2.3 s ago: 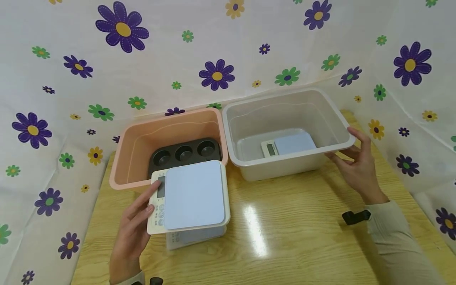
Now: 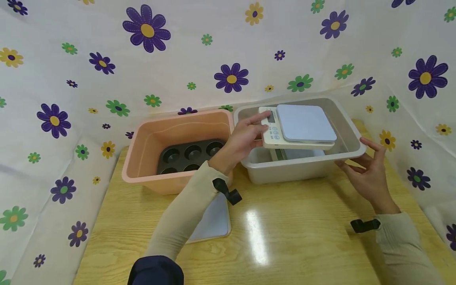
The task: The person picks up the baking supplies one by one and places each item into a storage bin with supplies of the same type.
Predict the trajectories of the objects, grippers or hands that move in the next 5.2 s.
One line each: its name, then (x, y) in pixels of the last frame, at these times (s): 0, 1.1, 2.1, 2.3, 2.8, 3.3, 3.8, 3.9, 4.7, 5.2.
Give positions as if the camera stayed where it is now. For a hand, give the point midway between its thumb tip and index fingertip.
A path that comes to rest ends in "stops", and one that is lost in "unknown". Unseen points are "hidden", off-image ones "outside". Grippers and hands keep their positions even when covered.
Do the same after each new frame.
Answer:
white digital kitchen scale: (298, 126) (301, 142) (298, 145) stops
white digital kitchen scale: (212, 221) (212, 221) (212, 221) (212, 221) (212, 221) (212, 221) (212, 221) (212, 221) (212, 221) (196, 210)
left hand: (269, 119) (288, 136) (272, 127) (264, 126) (235, 142) (204, 181) (181, 198) (179, 198) (177, 204) (184, 205)
right hand: (348, 150) (348, 151) (349, 151) (348, 151) (349, 151) (348, 151) (357, 146) (358, 145) (355, 144) (354, 143)

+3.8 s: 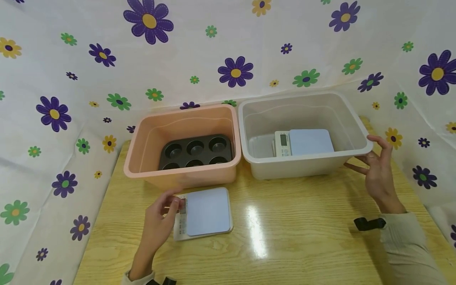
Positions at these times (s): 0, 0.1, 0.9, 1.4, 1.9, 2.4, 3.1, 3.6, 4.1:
left hand: (183, 194) (181, 195) (179, 200) (186, 201) (192, 205) (196, 207) (195, 209) (189, 213) (192, 212)
right hand: (364, 143) (365, 142) (361, 141) (360, 141) (352, 148) stops

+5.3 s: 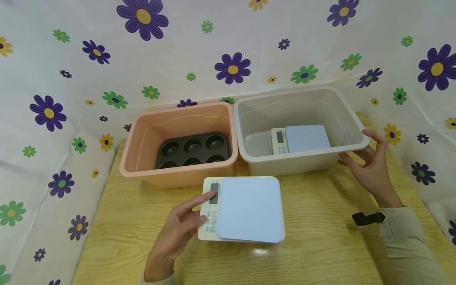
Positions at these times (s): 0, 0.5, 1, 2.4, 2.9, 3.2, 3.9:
white digital kitchen scale: (242, 209) (255, 188) (268, 146) (310, 124) (310, 130) (309, 136) (307, 137)
left hand: (213, 203) (220, 184) (232, 145) (288, 117) (293, 123) (295, 124) (288, 115)

